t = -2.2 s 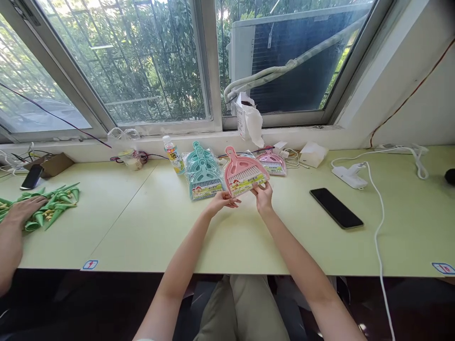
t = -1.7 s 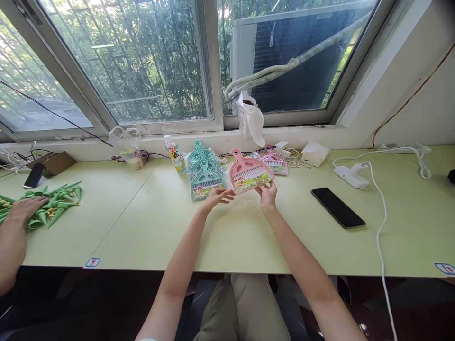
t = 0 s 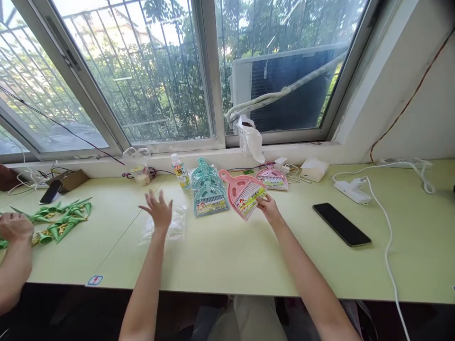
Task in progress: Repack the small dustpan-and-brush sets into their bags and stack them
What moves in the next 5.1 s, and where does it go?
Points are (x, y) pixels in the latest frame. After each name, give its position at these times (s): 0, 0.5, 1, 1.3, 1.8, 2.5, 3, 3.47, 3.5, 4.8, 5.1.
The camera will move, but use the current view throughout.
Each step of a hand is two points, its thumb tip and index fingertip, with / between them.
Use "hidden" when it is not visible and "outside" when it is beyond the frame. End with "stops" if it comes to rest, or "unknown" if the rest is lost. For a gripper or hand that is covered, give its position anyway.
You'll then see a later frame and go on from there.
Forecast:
pink dustpan: (243, 193) (245, 200) (248, 213) (243, 214) (249, 216) (242, 214) (230, 200) (243, 221) stops
pink hand brush: (241, 192) (242, 200) (246, 212) (242, 212) (244, 214) (243, 213) (260, 206) (296, 220) (296, 220) (293, 218) (292, 219)
colourful paper label: (251, 201) (266, 205) (297, 214) stops
left hand: (176, 199)/(166, 191) (230, 194)/(231, 190) (236, 202)/(241, 202) (236, 203)/(240, 201) (238, 206)/(241, 200) (235, 206)/(238, 197) (221, 202)/(224, 191) (228, 210)/(231, 214) (228, 210)/(231, 214) (223, 202)/(223, 208) (231, 209)/(229, 212)
right hand: (257, 197)/(259, 193) (268, 199)/(269, 196) (306, 205)/(302, 195) (252, 201)/(250, 196) (245, 205)/(246, 206) (244, 203)/(245, 202) (255, 196)/(255, 199) (289, 207)/(297, 210) (288, 208)/(297, 210) (296, 201)/(299, 204) (291, 210)/(298, 209)

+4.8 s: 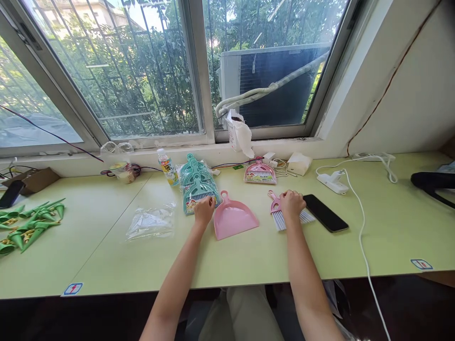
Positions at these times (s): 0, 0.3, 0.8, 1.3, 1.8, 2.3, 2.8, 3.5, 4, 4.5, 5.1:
pink dustpan: (234, 218) (235, 218) (246, 220) (256, 221) (256, 220) (256, 220) (254, 222) (236, 206) (226, 194) (224, 193) (235, 200)
pink hand brush: (281, 211) (280, 212) (273, 199) (254, 221) (254, 220) (254, 220) (252, 223) (234, 205) (223, 194) (222, 193) (232, 199)
colourful paper label: (284, 208) (284, 208) (284, 208) (284, 208) (284, 208) (284, 208) (284, 208) (284, 208) (272, 206) (261, 202) (242, 204)
left hand: (213, 199)/(213, 204) (222, 205)/(220, 209) (230, 210)/(227, 218) (228, 207)/(233, 204) (231, 211)/(238, 209) (230, 213)/(238, 210) (231, 213)/(236, 212) (231, 204)/(226, 194) (225, 201)/(218, 191) (224, 200)/(218, 191) (238, 211)/(232, 197)
right hand: (283, 195)/(286, 197) (279, 203)/(285, 203) (271, 192)/(274, 192) (246, 212)/(247, 211) (245, 213)/(246, 211) (245, 213)/(245, 212) (244, 215)/(245, 216) (254, 192)/(252, 191) (272, 204)/(271, 195) (257, 198)/(260, 190) (240, 197)/(247, 195)

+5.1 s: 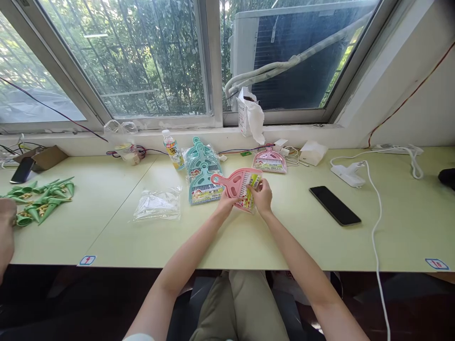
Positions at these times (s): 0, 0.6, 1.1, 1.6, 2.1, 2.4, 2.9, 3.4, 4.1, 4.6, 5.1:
pink dustpan: (242, 187) (240, 180) (242, 177) (246, 174) (242, 179) (245, 178) (249, 174) (239, 179) (239, 174) stops
pink hand brush: (239, 186) (237, 179) (240, 177) (243, 173) (238, 178) (242, 177) (246, 173) (236, 178) (236, 173) stops
colourful paper label: (250, 191) (248, 184) (251, 182) (255, 179) (251, 182) (253, 180) (257, 178) (247, 182) stops
clear plastic bag: (158, 205) (158, 205) (147, 211) (188, 161) (200, 164) (203, 165) (209, 168) (223, 170) (232, 168) (239, 167) (240, 169)
left hand: (245, 198)/(239, 184) (217, 191)/(215, 179) (138, 223)/(140, 223) (192, 175)/(193, 172) (205, 185)/(210, 178) (208, 186)/(216, 173) (211, 186)/(219, 177) (224, 187)/(231, 177) (234, 182)/(234, 176) (242, 187)/(242, 181) (236, 185)/(232, 183)
right hand: (248, 184)/(255, 183) (251, 186)/(249, 181) (254, 186)/(251, 182) (258, 184)/(254, 179) (254, 184)/(253, 180) (255, 183)/(254, 179) (258, 181)/(257, 178) (249, 184)/(249, 181) (250, 184)/(249, 181) (252, 183)/(253, 180) (248, 185)/(252, 182)

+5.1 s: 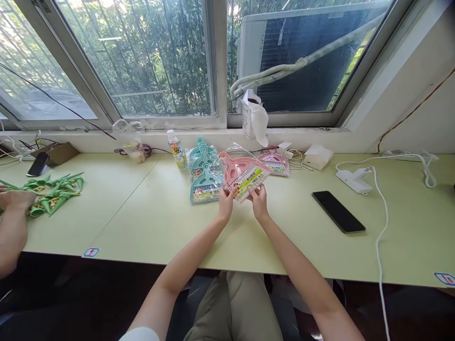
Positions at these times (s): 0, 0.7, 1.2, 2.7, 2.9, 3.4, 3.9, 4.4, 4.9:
clear plastic bag: (242, 170) (243, 171) (248, 174) (245, 175) (250, 173) (247, 176) (250, 174) (249, 175) (244, 175)
left hand: (237, 186)/(233, 184) (239, 187)/(235, 179) (245, 191)/(238, 181) (243, 191)/(235, 179) (249, 195)/(251, 190) (243, 189)/(237, 178) (242, 189)/(240, 181) (245, 191)/(239, 180) (238, 188)/(230, 176)
right hand: (249, 187)/(253, 184) (249, 187)/(253, 183) (260, 181)/(257, 182) (256, 184)/(259, 176) (259, 183)/(263, 176) (256, 185)/(260, 178) (259, 183)/(264, 176) (257, 184)/(262, 178) (263, 179)/(260, 181)

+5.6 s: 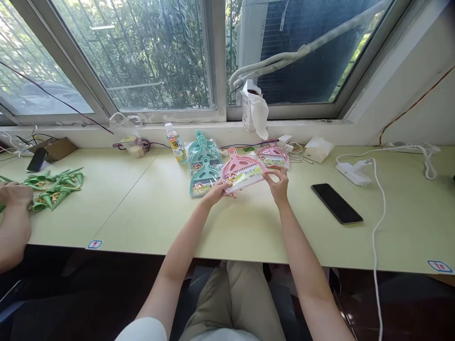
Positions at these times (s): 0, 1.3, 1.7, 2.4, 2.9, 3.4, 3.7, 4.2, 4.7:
pink dustpan: (242, 170) (237, 175) (234, 173) (237, 173) (206, 194) (197, 185) (197, 170) (194, 157) (194, 157)
pink hand brush: (240, 169) (236, 173) (233, 171) (237, 171) (206, 192) (197, 183) (197, 168) (194, 155) (194, 155)
colourful paper label: (245, 176) (239, 181) (235, 180) (237, 182) (208, 203) (198, 193) (198, 179) (195, 165) (195, 165)
clear plastic bag: (242, 172) (237, 176) (234, 174) (237, 175) (206, 196) (197, 187) (198, 172) (195, 159) (195, 158)
left hand: (233, 184)/(235, 181) (233, 190)/(233, 184) (233, 191)/(232, 175) (226, 179)/(226, 176) (203, 204)/(201, 207) (197, 191)/(184, 180) (195, 181)/(193, 171) (192, 172)/(187, 165) (210, 181)/(216, 177)
right hand: (264, 174)/(264, 173) (259, 178)/(257, 181) (256, 177)/(261, 168) (253, 180)/(254, 176) (231, 195)/(232, 190) (223, 186)/(228, 175) (222, 176)/(226, 165) (219, 168)/(221, 160) (218, 168)/(221, 161)

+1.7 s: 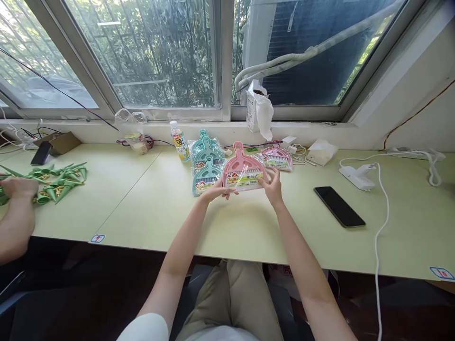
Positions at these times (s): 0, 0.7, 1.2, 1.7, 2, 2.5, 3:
pink dustpan: (243, 171) (246, 172) (212, 192) (202, 183) (203, 168) (199, 155) (200, 155)
pink hand brush: (242, 170) (246, 170) (212, 190) (202, 181) (202, 166) (199, 153) (200, 153)
colourful paper label: (244, 178) (246, 181) (214, 201) (203, 191) (203, 177) (200, 163) (200, 163)
clear plastic bag: (243, 172) (246, 174) (212, 194) (202, 185) (203, 170) (200, 157) (200, 157)
left hand: (236, 190)/(235, 175) (229, 178)/(230, 176) (205, 203)/(203, 205) (199, 189)/(187, 178) (198, 179)/(196, 170) (195, 171)/(190, 163) (213, 180)/(219, 176)
right hand: (259, 177)/(265, 169) (257, 180)/(257, 177) (233, 195)/(235, 189) (225, 185)/(231, 174) (225, 175)/(229, 164) (222, 167)/(224, 159) (221, 167)/(224, 160)

